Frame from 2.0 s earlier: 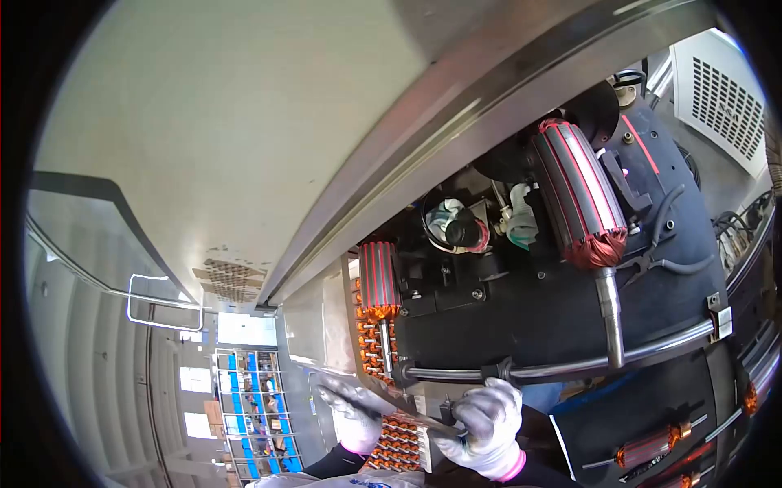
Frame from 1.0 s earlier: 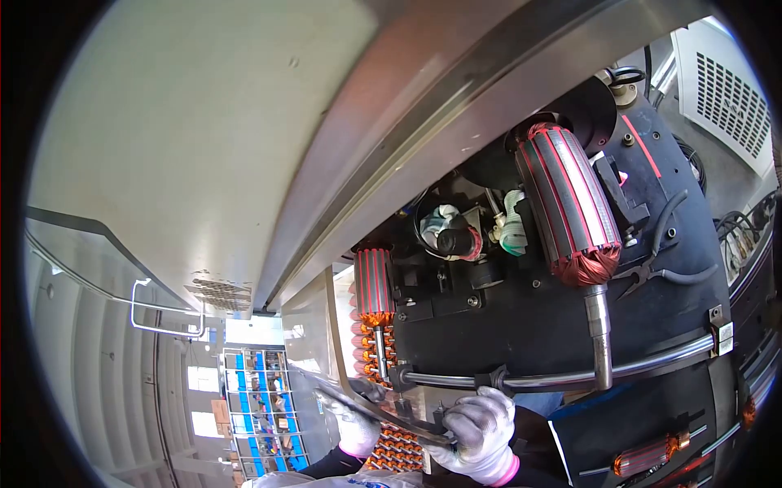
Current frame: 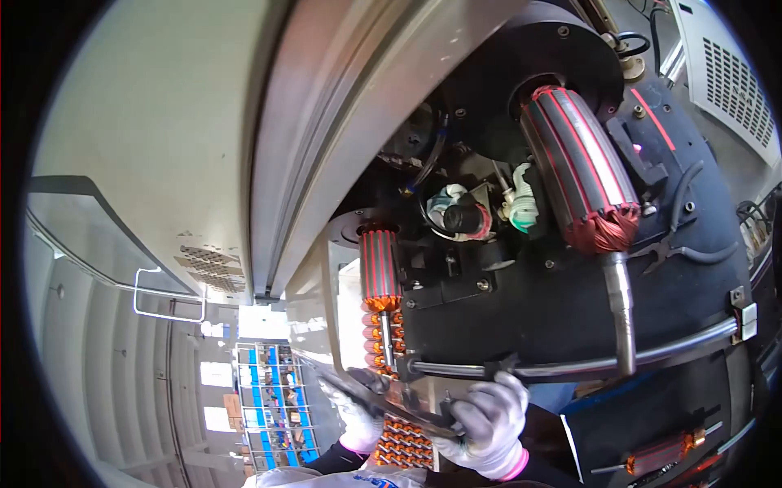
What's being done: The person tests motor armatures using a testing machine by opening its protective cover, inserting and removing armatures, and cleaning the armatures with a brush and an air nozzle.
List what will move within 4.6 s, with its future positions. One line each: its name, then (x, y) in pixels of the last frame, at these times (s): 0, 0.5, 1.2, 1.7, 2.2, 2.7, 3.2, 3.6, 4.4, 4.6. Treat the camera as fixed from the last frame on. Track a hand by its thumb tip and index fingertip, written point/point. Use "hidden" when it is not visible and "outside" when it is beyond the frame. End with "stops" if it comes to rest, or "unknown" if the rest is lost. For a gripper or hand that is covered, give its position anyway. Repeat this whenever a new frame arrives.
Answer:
transparent protective cover: (328, 344) (323, 356) (321, 356) (320, 356) (320, 355) (327, 346) (326, 375) (319, 377) stops
left hand: (347, 387)/(367, 386) (336, 383)/(373, 383) (348, 382)/(377, 383) (346, 384)/(375, 383) (347, 382)/(376, 382) (330, 378)/(365, 383) (350, 385)/(377, 387) (343, 380)/(372, 383) (366, 380)/(377, 376) (377, 383)/(380, 375)
right hand: (422, 441)/(461, 410) (428, 432)/(454, 406) (430, 437)/(452, 408) (431, 433)/(453, 407) (429, 432)/(452, 406) (435, 426)/(466, 384) (459, 435)/(491, 403) (456, 413)/(459, 405) stops

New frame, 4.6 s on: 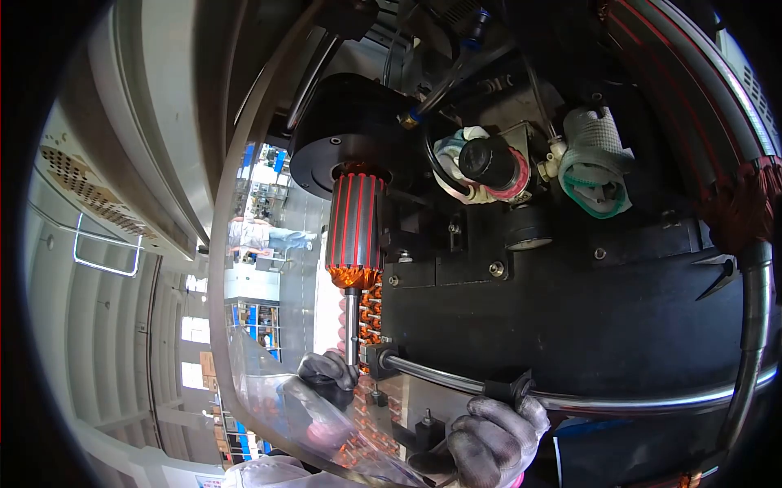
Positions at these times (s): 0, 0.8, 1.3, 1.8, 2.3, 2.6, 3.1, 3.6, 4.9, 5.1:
transparent protective cover: (265, 364) (266, 364) (278, 341) (313, 331) (280, 337) (283, 341) (282, 337) (289, 337) stops
left hand: (341, 375)/(346, 364) (337, 367)/(342, 361) (318, 369)/(339, 369) (299, 396)/(339, 382) (298, 377)/(331, 375) (290, 384)/(337, 371) (278, 371)/(318, 368) (274, 360)/(294, 351) (242, 339)/(261, 334) (240, 335)/(260, 330)
right hand: (438, 443)/(442, 436) (431, 452)/(444, 433) (411, 469)/(446, 433) outside/(524, 476) (389, 475)/(430, 450) (385, 466)/(425, 454) (386, 472)/(426, 445) (380, 463)/(428, 452) stops

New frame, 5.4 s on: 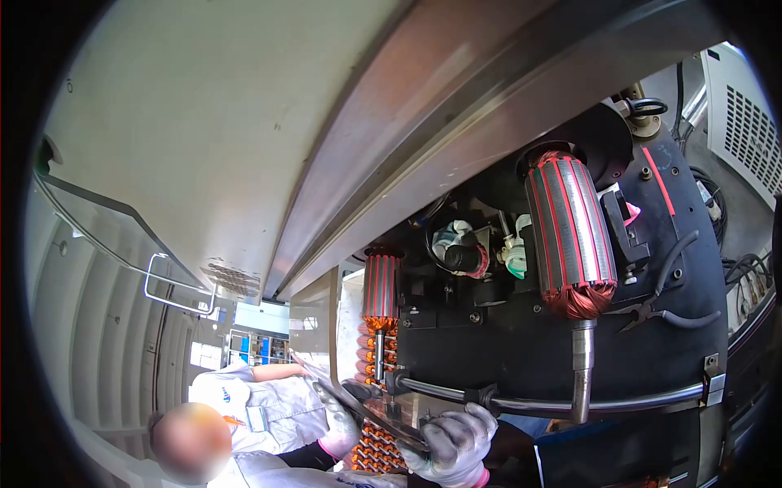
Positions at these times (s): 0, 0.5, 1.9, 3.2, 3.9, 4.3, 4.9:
transparent protective cover: (325, 361) (330, 353) (344, 376) (344, 376) (344, 376) (344, 376) (350, 357)
left hand: (274, 357)/(291, 355) (277, 349)/(293, 347) (118, 402)/(108, 381) (207, 415)/(203, 388) (256, 441)/(257, 418) (232, 421)/(240, 395) (296, 367)/(330, 351)

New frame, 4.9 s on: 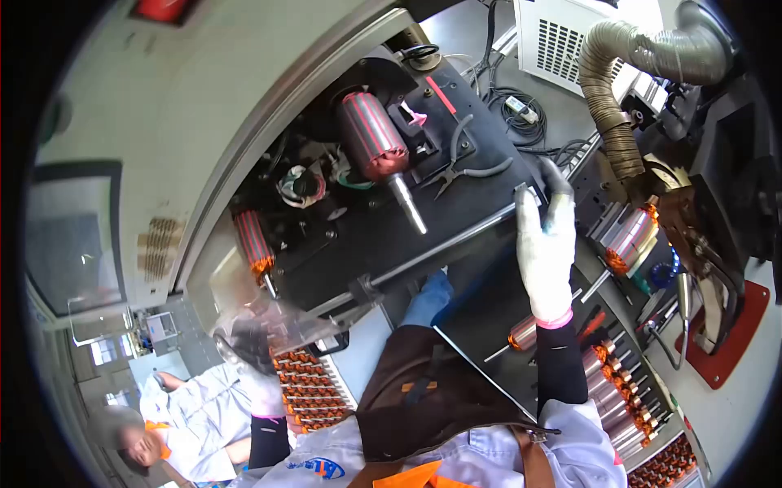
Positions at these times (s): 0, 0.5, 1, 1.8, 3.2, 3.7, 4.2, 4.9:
transparent protective cover: (254, 299) (247, 288) (243, 303) (243, 308) stops
left hand: (217, 344)/(235, 321) (222, 338)/(245, 316) (222, 345)/(256, 347) (249, 342)/(254, 346) (255, 340)/(262, 347) (244, 340)/(254, 348) stops
right hand: (536, 194)/(554, 165) (513, 192)/(522, 170) (518, 194)/(523, 172) unknown

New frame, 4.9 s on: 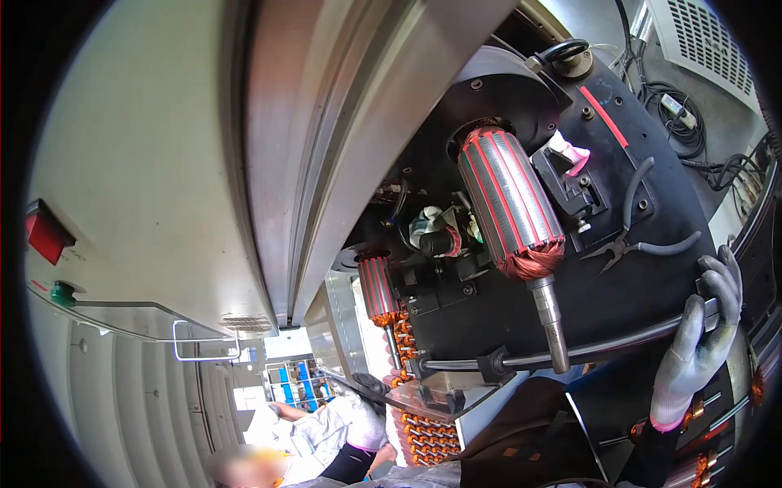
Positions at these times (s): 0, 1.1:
transparent protective cover: (349, 365) (384, 358)
left hand: (356, 378)/(366, 387) (348, 397)/(355, 395)

